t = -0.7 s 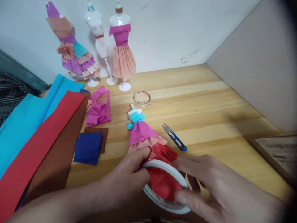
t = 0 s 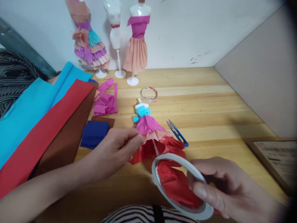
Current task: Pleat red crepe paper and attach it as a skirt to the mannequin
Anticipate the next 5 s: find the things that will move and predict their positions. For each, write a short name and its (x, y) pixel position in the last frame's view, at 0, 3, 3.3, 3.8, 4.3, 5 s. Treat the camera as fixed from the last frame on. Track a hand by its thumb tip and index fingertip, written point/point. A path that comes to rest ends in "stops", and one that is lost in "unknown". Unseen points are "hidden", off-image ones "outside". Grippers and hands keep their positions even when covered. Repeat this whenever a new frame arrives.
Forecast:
white tape roll: (182, 186) hidden hidden (208, 211) (229, 185) (187, 170)
pleated red crepe paper: (162, 160) (164, 161) (164, 160) (167, 161) (179, 165) (172, 161)
left hand: (143, 137)/(142, 152) (151, 147)/(158, 154) (152, 150)/(157, 156) (148, 145)/(154, 151) (156, 153)/(158, 154) (155, 160)/(161, 153)

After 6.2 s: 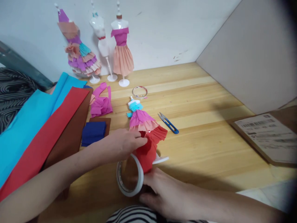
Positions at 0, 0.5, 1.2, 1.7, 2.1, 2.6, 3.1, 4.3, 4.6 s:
left hand: (133, 144)/(141, 145) (141, 148)/(141, 148) (139, 147)/(143, 142) (139, 144)/(142, 142) (138, 143)/(142, 142) (138, 140)/(142, 138) (134, 141)/(142, 136) (136, 145)/(147, 137) (133, 149)/(144, 139)
right hand: (142, 201)/(132, 200) (157, 149)/(149, 147) (156, 137)/(148, 135) (150, 121)/(152, 127) (151, 119)/(152, 125) (154, 118)/(155, 124) (159, 127)/(154, 127) (148, 131)/(150, 136) (147, 131)/(146, 137)

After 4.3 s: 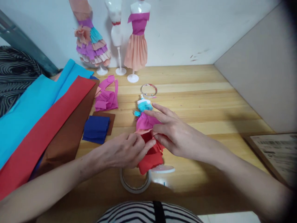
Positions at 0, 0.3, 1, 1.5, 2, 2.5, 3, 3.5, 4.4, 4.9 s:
left hand: (141, 147)/(153, 140) (138, 151)/(150, 142) (138, 156)/(147, 152) (140, 158)/(147, 155) (125, 160)/(138, 153) (128, 160)/(136, 157) (128, 159)/(136, 158) (128, 155)/(135, 153) (136, 149)/(135, 153) (138, 149)/(140, 145)
right hand: (156, 133)/(156, 140) (154, 134)/(152, 140) (155, 133)/(156, 141) (156, 134)/(156, 140) (162, 135)/(159, 146) (162, 137)/(159, 146) (162, 140)/(161, 148) (162, 138)/(160, 147) (164, 139)/(160, 147) (164, 136)/(161, 144)

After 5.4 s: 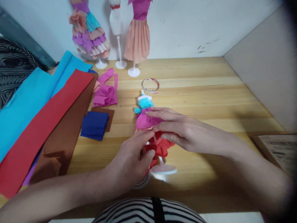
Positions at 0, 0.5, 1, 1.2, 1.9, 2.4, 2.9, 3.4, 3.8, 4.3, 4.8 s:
pleated red crepe paper: (159, 147) (161, 149) (159, 149) (160, 149) (163, 147) (164, 146) (164, 145) (162, 144) (159, 142) (157, 139) (159, 140)
left hand: (151, 149)/(162, 138) (153, 144)/(161, 150) (153, 141)/(155, 149) (154, 141)/(155, 150) (154, 143)/(160, 156) (153, 143)/(164, 140) (152, 144)/(162, 128) (153, 139)/(165, 140) (149, 135)/(162, 128) (143, 134)/(152, 125) (147, 140)/(157, 138)
right hand: (161, 133)/(149, 132) (161, 135)/(157, 140) (161, 139)/(157, 139) (162, 139)/(157, 139) (166, 132)/(157, 133) (165, 123)/(163, 131) (165, 120)/(165, 128) (166, 117)/(167, 124) (165, 117)/(164, 121) stops

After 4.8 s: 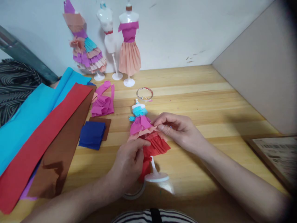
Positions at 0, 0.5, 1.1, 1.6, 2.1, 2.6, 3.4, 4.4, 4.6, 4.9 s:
pleated red crepe paper: (153, 148) (154, 150) (155, 151) (154, 152) (157, 148) (157, 148) (150, 150) (154, 152) (153, 152) (151, 155)
left hand: (141, 148)/(151, 146) (152, 145)/(154, 143) (151, 145)/(155, 142) (153, 144)/(157, 143) (154, 140)/(152, 142) (154, 138)/(151, 141) (151, 138)/(152, 146) (153, 145)/(151, 148) (149, 144)/(147, 147) (148, 144)/(148, 151)
right hand: (156, 126)/(156, 130) (157, 124)/(157, 127) (165, 130)/(159, 129) (162, 132)/(161, 140) (165, 127)/(162, 134) (164, 128)/(160, 134) (161, 139)/(158, 145) (162, 133)/(163, 141) stops

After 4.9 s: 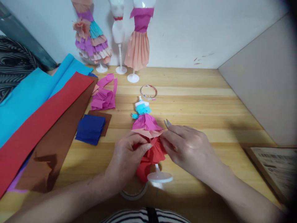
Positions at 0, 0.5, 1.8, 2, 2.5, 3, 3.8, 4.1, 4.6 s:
white tape roll: (133, 187) (133, 187) (133, 187) (133, 187) (138, 198) (137, 202) stops
pleated red crepe paper: (152, 155) (148, 162) (146, 159) (146, 159) (148, 164) (155, 164) (153, 169) (150, 174) (148, 174)
mannequin in turquoise, pink and peach dress: (146, 124) (145, 124) (146, 126) (146, 126) (146, 128) (147, 128) (149, 131) stops
left hand: (150, 144)/(150, 150) (150, 147)/(152, 154) (128, 156)/(130, 157) (128, 166)/(126, 162) (131, 171)/(131, 175) (147, 157)/(148, 163) (149, 157)/(148, 165) (147, 161)/(144, 170) (142, 164)/(143, 172)
right hand: (166, 135)/(164, 142) (159, 146)/(150, 150) (164, 145)/(161, 151) (165, 146)/(161, 152) (164, 149)/(163, 156) (163, 149)/(167, 158) (164, 168)/(157, 173) (157, 164)/(154, 169) (156, 163)/(153, 171)

